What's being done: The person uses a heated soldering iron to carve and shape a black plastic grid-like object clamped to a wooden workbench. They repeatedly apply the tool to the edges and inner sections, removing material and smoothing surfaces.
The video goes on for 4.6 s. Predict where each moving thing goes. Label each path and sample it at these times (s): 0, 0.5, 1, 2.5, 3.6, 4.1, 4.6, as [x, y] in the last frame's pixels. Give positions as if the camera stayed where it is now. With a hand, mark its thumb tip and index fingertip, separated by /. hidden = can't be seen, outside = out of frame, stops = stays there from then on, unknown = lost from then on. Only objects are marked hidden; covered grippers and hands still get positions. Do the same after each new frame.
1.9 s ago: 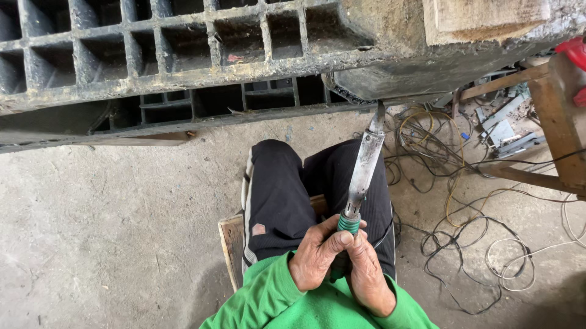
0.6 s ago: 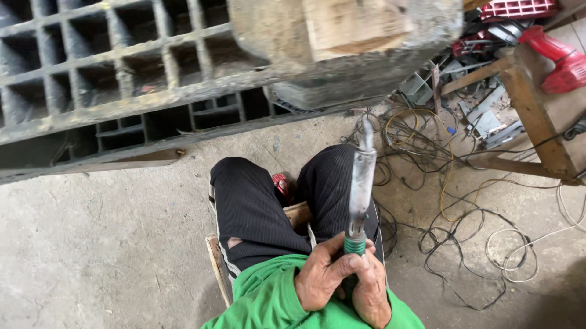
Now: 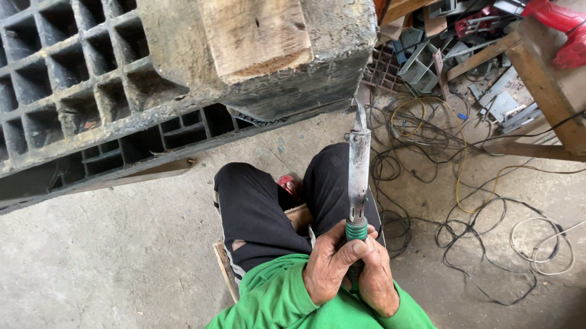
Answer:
green-handled soldering iron: [357, 195] [356, 196] [349, 193] [354, 191] [370, 203] [365, 208] [361, 219]
left hand: [363, 245]/[372, 233] [365, 247]/[369, 234] [354, 240]/[363, 228] [340, 239]/[356, 228] [359, 250]/[381, 242] [349, 252]/[378, 256] [339, 260]/[361, 261]
right hand: [370, 240]/[348, 244] [370, 244]/[343, 247] [360, 235]/[337, 238] [354, 235]/[331, 228] [376, 253]/[360, 237] [372, 260]/[352, 253] [369, 276]/[349, 262]

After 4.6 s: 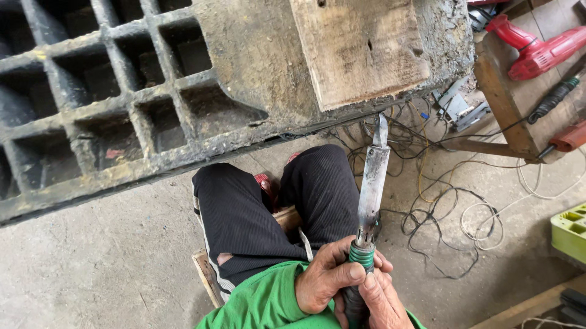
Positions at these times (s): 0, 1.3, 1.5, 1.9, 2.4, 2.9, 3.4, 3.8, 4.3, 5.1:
green-handled soldering iron: [368, 219] [355, 213] [353, 213] [354, 213] [355, 212] [349, 198] [332, 193] [318, 190] [310, 193] [304, 200]
left hand: [361, 265]/[378, 263] [340, 252]/[356, 249] [340, 251]/[356, 248] [340, 250]/[357, 248] [338, 251]/[356, 250] [355, 294]/[323, 227] [337, 259]/[305, 217] [312, 251]/[282, 238] [306, 253]/[282, 253] [300, 259]/[276, 260]
right hand: [373, 274]/[351, 261] [355, 267]/[333, 253] [354, 266]/[335, 253] [356, 265]/[334, 250] [356, 262]/[335, 248] [342, 259]/[321, 241] [366, 206]/[353, 207] [432, 70]/[429, 35] [356, 67]/[358, 9] [351, 52]/[365, 3]

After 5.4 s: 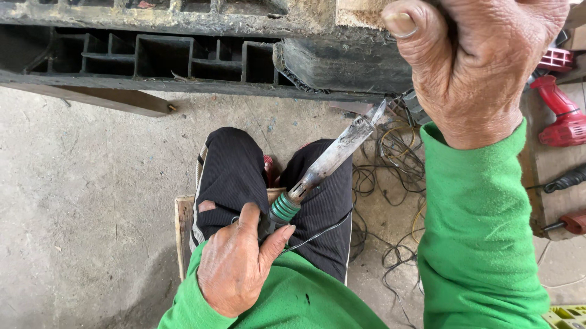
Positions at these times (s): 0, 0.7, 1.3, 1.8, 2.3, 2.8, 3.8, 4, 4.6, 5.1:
left hand: [289, 227]/[258, 225] [290, 226]/[259, 223] [288, 227]/[258, 221] [287, 228]/[256, 216] [287, 227]/[256, 216] [290, 226]/[258, 216] [276, 229]/[253, 216] [276, 231]/[250, 219] [280, 232]/[246, 211] [282, 229]/[246, 215]
right hand: [414, 42]/[424, 9] [417, 38]/[421, 14] [417, 43]/[419, 21] [413, 43]/[417, 23] [409, 42]/[415, 25] [418, 40]/[424, 27] [423, 40]/[431, 35] [423, 40]/[430, 36] [428, 38]/[431, 25] [424, 45]/[424, 11]

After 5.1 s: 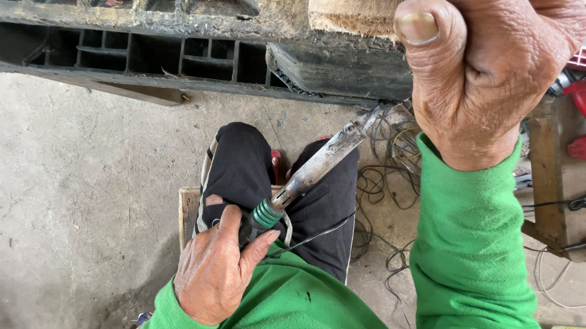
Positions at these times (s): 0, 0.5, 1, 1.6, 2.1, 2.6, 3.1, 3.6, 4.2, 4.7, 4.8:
left hand: [274, 232]/[240, 216] [269, 230]/[240, 208] [272, 230]/[244, 208] [274, 227]/[245, 205] [268, 231]/[248, 214] [259, 230]/[242, 216] [263, 231]/[231, 215] [259, 226]/[227, 204] stops
right hand: [417, 54]/[424, 15] [412, 56]/outside [389, 55]/outside [408, 55]/outside [417, 44]/outside [410, 50]/outside [408, 52]/outside [402, 48]/outside [406, 48]/outside [411, 49]/outside [413, 46]/outside

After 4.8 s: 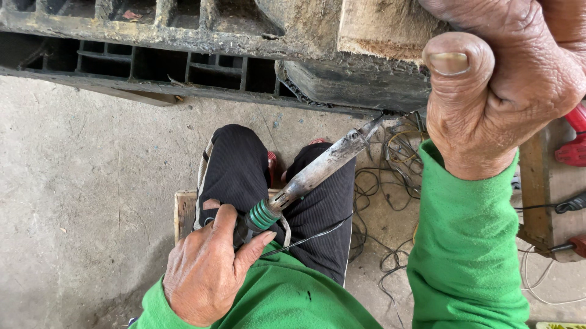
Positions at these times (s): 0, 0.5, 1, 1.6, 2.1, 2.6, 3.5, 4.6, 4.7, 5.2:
green-handled soldering iron: [296, 188] [300, 186] [297, 187] [300, 187] [302, 187] [301, 186] [302, 185] [307, 188] [307, 196] [349, 222]
left hand: [266, 234]/[233, 212] [269, 235]/[239, 227] [262, 239]/[235, 219] [271, 239]/[238, 218] [277, 237]/[241, 214] [278, 234]/[241, 217] [277, 237]/[238, 217] [279, 239]/[251, 222] [276, 246]/[252, 230] [282, 320]/[288, 232]
right hand: [442, 67]/[437, 4] [448, 76]/[437, 9] [462, 80]/[454, 14] [465, 64]/[457, 8] [475, 65]/[465, 2] [468, 71]/[459, 4] [472, 70]/[459, 11] [490, 167]/[522, 128] [439, 212]/[450, 188] [302, 271]/[297, 239]

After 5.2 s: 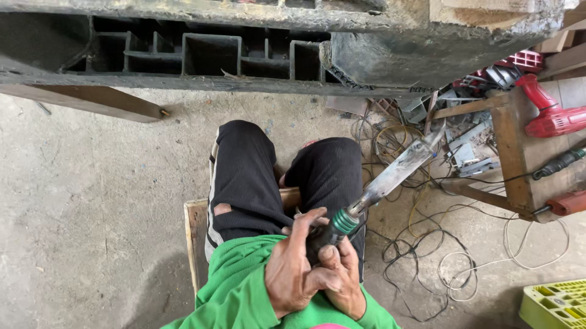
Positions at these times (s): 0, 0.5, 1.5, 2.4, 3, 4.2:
green-handled soldering iron: [374, 193] [377, 203] [380, 191] [356, 185] [352, 181] [358, 176]
left hand: [334, 282]/[318, 209] [343, 220]/[325, 179] [370, 221]/[378, 222] [331, 93]/[324, 70] [303, 94]/[325, 75] [342, 198]/[358, 202]
right hand: [330, 249]/[318, 222] [368, 242]/[364, 227] [376, 233]/[362, 216] [340, 222]/[321, 220] [330, 220]/[311, 217] [344, 214]/[322, 207]

